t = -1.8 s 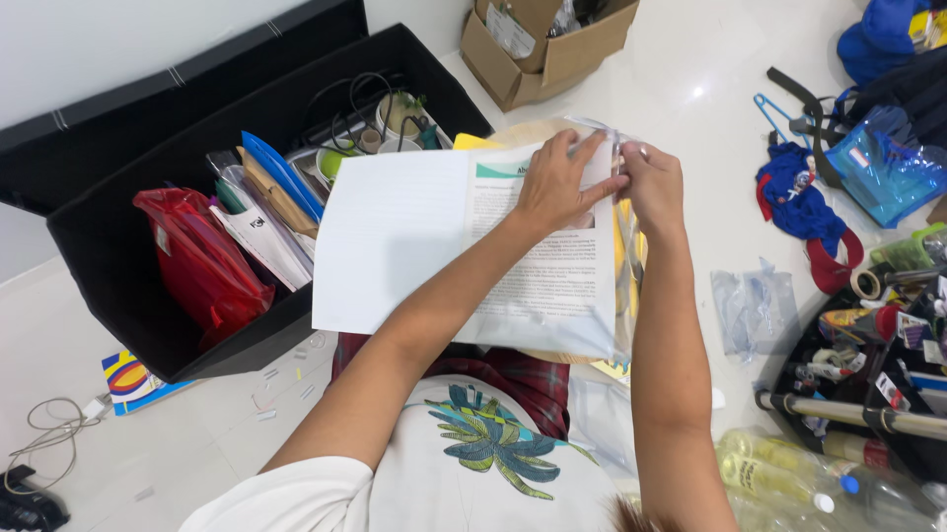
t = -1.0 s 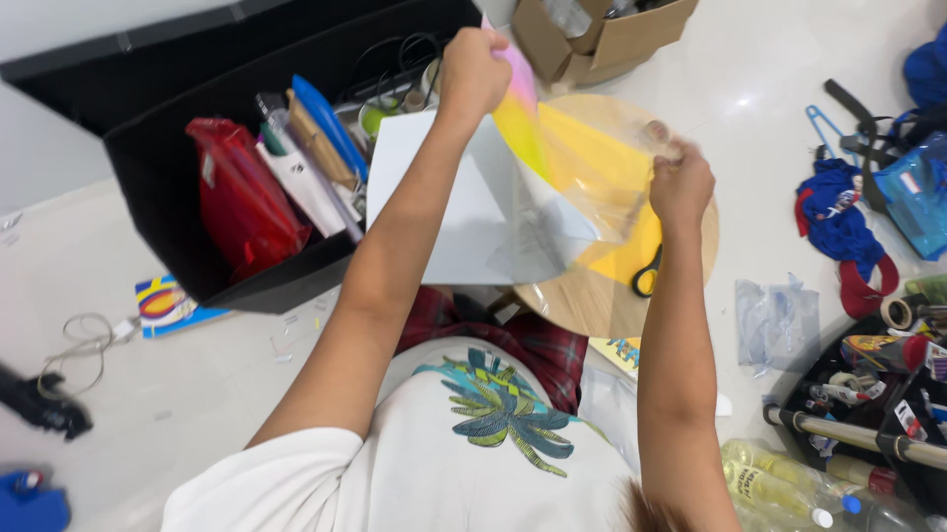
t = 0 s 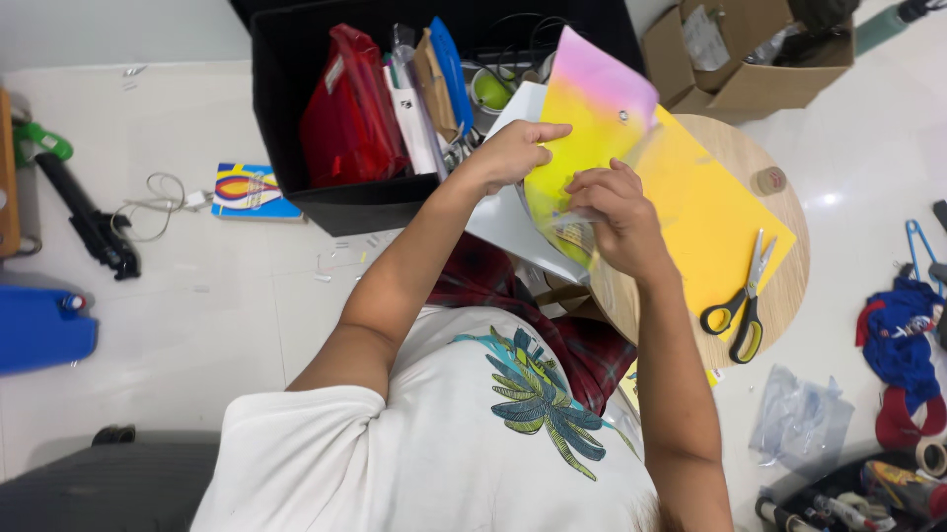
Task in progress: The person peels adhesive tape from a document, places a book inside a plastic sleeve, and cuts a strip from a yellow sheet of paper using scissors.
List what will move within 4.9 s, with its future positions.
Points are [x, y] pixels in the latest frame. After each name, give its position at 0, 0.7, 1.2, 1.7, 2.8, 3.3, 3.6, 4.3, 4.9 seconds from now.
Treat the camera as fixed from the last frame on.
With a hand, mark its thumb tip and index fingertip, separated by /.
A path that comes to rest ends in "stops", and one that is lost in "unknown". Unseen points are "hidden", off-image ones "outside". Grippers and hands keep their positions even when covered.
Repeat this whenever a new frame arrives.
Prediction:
Science 5 textbook: [570, 155] [551, 165] [540, 162] [534, 163] [575, 100] [775, 199] [738, 214] [668, 214] [655, 198]
clear plastic book cover: [610, 214] [637, 233] [637, 247] [626, 253] [668, 230] [833, 389] [846, 388] [913, 396] [878, 367]
left hand: [549, 155]/[574, 124] [580, 190]/[571, 148] [609, 218]/[571, 153] [605, 228]/[569, 148] [550, 66]/[536, 38] [695, 128]/[724, 116] [667, 161]/[690, 157] [618, 174]/[610, 138] [726, 238]/[707, 184]
right hand: [588, 213]/[576, 207] [619, 235]/[616, 237] [612, 226]/[646, 203] [623, 223]/[638, 188] [693, 180]/[673, 163] [890, 360]/[863, 337] [900, 383]/[874, 370] outside/[941, 414] outside/[944, 345]

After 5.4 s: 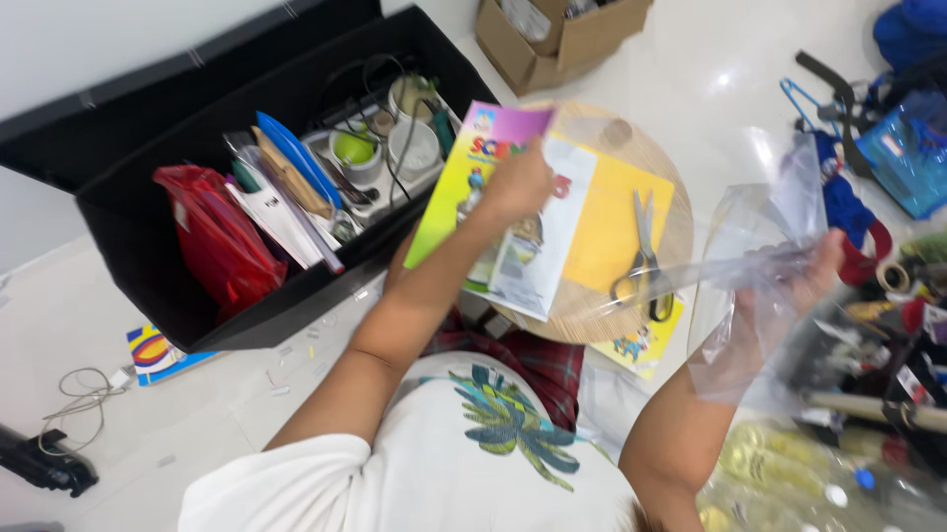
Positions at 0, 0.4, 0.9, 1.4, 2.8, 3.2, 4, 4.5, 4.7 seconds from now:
clear plastic book cover: [762, 273] [768, 215] [736, 155] [721, 165] [535, 179] [523, 183] [514, 155] [515, 158] [528, 174]
left hand: [552, 169]/[538, 153] [449, 125]/[467, 107] [397, 96]/[405, 74] [454, 184]/[449, 133] [439, 231]/[422, 204] [448, 236]/[436, 234] [520, 192]/[463, 120] [479, 158]/[437, 106] [495, 164]/[487, 104]
right hand: [828, 263]/[811, 226] [832, 207]/[823, 200] [846, 158]/[830, 156] [814, 161]/[804, 144] [466, 200]/[464, 189] [485, 175]/[483, 173] [525, 192]/[513, 149] [570, 192]/[590, 158] [587, 175]/[600, 142]

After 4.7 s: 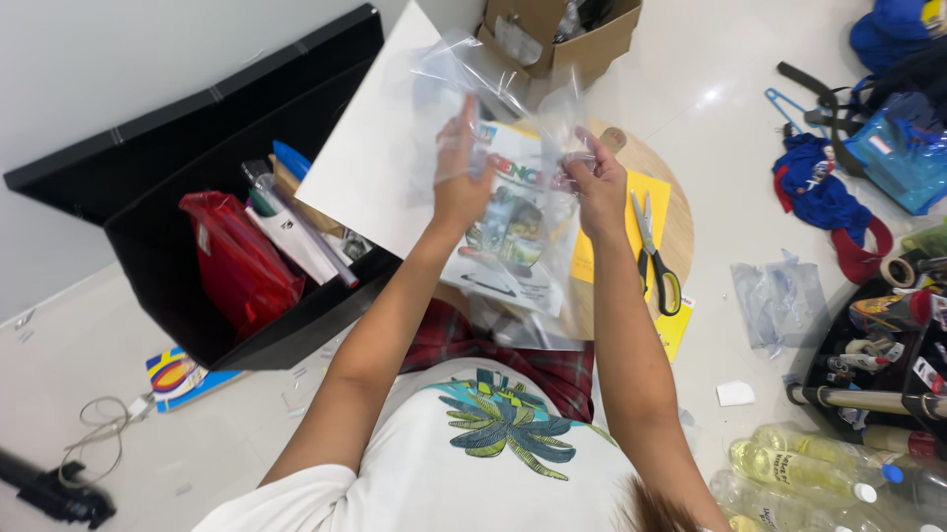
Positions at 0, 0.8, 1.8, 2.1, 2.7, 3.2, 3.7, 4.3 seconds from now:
clear plastic book cover: [511, 163] [835, 304] [657, 414] stops
black and yellow scissors: [653, 256] [653, 256] [653, 256] [653, 256] [653, 256] [645, 242] [665, 249] [658, 285]
large yellow paper sheet: [629, 222] [629, 222] [629, 222] [629, 222] [629, 222] [617, 209] [613, 213] [699, 157]
left hand: [479, 156]/[466, 99] [728, 383]/[776, 349] [601, 284]/[603, 240] [488, 262]/[480, 226] [525, 274]/[518, 236] [620, 303]/[611, 238] [592, 270]/[609, 236] [660, 239]/[679, 189]
right hand: [568, 162]/[579, 131] [781, 345]/[813, 344] [637, 265]/[648, 254] [492, 253]/[489, 242] [527, 257]/[522, 248] [624, 268]/[671, 263] [644, 266]/[672, 274] [671, 263]/[657, 274]

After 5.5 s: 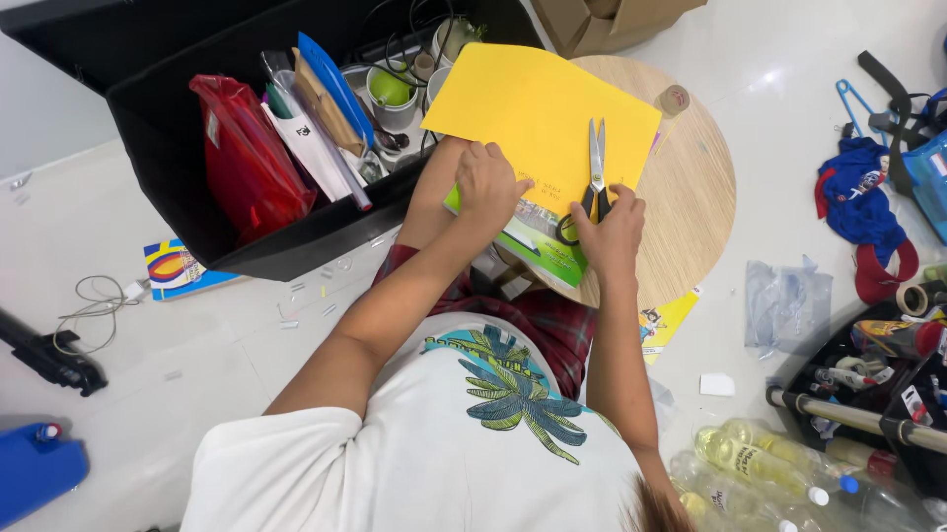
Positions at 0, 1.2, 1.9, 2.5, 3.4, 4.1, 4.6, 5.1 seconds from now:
black and yellow scissors: [593, 188] [586, 191] [596, 228] [598, 199] [575, 215] [517, 213] [503, 213] [499, 214]
large yellow paper sheet: [540, 121] [555, 117] [609, 58] [613, 48] [590, 113] [565, 128] [563, 150] [562, 154]
left hand: [528, 184]/[496, 160] [532, 168]/[525, 174] [547, 104]/[550, 104] [552, 102]/[555, 103] [525, 116]/[531, 111] [516, 89]/[506, 102] [512, 100]/[502, 123] [511, 104]/[501, 127]
right hand: [575, 209]/[613, 192] [575, 229]/[599, 236] [613, 258]/[581, 269] [611, 233]/[577, 245] [606, 242]/[567, 265] [534, 248]/[506, 256] [531, 238]/[492, 259] [513, 233]/[488, 257]

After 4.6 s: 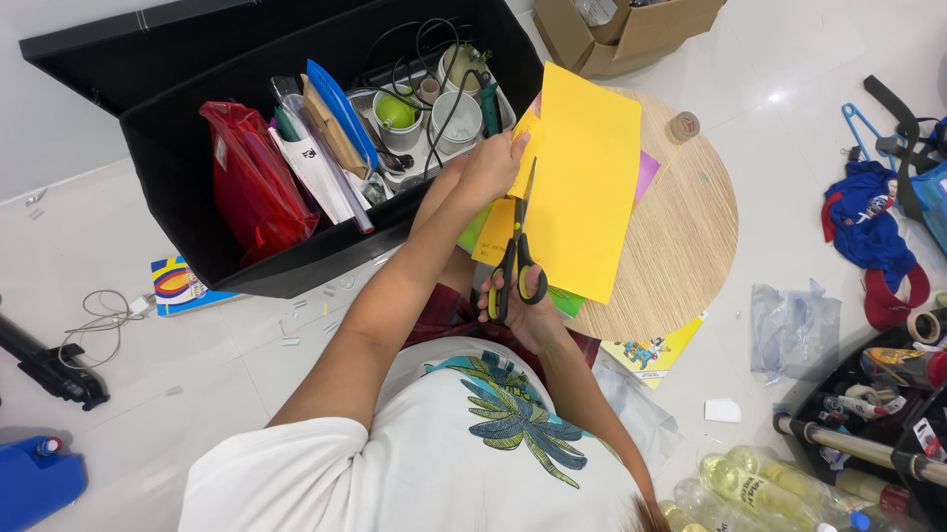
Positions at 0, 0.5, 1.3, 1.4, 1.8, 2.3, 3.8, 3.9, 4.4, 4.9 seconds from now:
black and yellow scissors: [516, 247] [512, 248] [524, 236] [524, 235] [536, 236] [572, 218] [628, 190] [643, 195] [667, 210] [625, 250]
large yellow paper sheet: [574, 185] [573, 188] [578, 206] [578, 209] [582, 214] [577, 207] [307, 297] [331, 374] stops
small yellow handwritten paper label: hidden hidden hidden hidden [516, 190] [550, 210] [551, 188] [563, 185] [597, 168] [627, 154]
left hand: [525, 133]/[514, 154] [525, 137]/[513, 158] [523, 152]/[514, 169] [520, 158]/[511, 175] [519, 164]/[511, 179] [552, 183]/[550, 190] [543, 182]/[551, 192] [553, 176]/[562, 185] [616, 185]/[614, 194] [650, 173]/[653, 175]
right hand: [541, 270]/[501, 289] [523, 264]/[497, 286] [538, 248]/[507, 274] [536, 243]/[508, 272] [541, 246]/[519, 269] [550, 235]/[552, 246] [589, 223]/[584, 211] [609, 224]/[600, 216] [621, 252]/[614, 249] [608, 310]/[578, 286]

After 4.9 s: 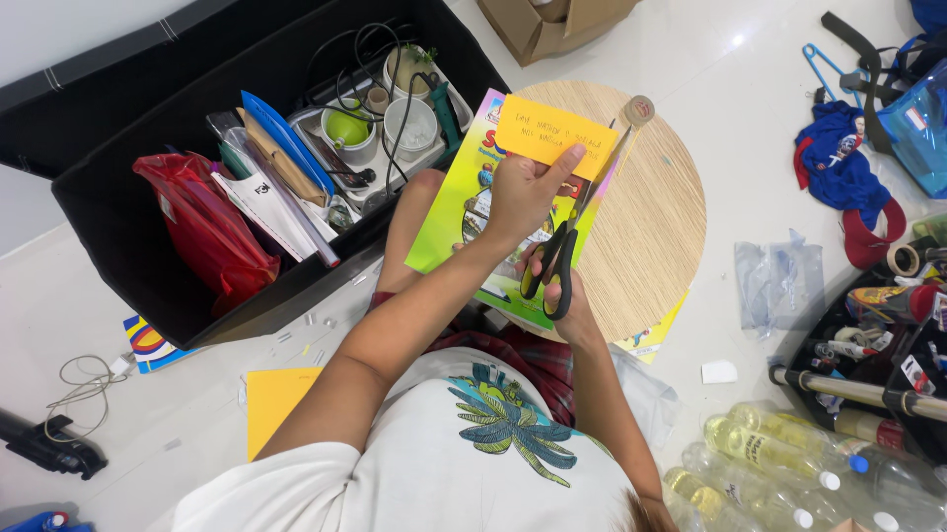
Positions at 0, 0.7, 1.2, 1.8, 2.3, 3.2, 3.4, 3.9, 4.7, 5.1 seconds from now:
black and yellow scissors: [570, 232] [564, 234] [567, 239] [555, 256] [548, 255] [545, 255] [545, 255] [542, 250] [553, 240] [555, 241]
small yellow handwritten paper label: [555, 137] [559, 140] [564, 146] [548, 135] [548, 144] [553, 144] [564, 143] [563, 145] [572, 177] [570, 185]
left hand: [578, 153]/[585, 153] [580, 159]/[585, 163] [586, 166]/[586, 172] [547, 169]/[556, 162] [544, 180]/[552, 167] [569, 140]/[557, 141] [562, 126]/[546, 148] [558, 129]/[545, 147] [571, 162]/[554, 177] [571, 170]/[554, 189]
right hand: [559, 294]/[534, 273] [546, 275]/[530, 282] [545, 272]/[526, 283] [564, 307]/[535, 302] [551, 308]/[529, 304] [531, 293]/[520, 292] [531, 290]/[519, 287] [527, 288]/[516, 289] [537, 277]/[516, 283] [539, 272]/[523, 289]

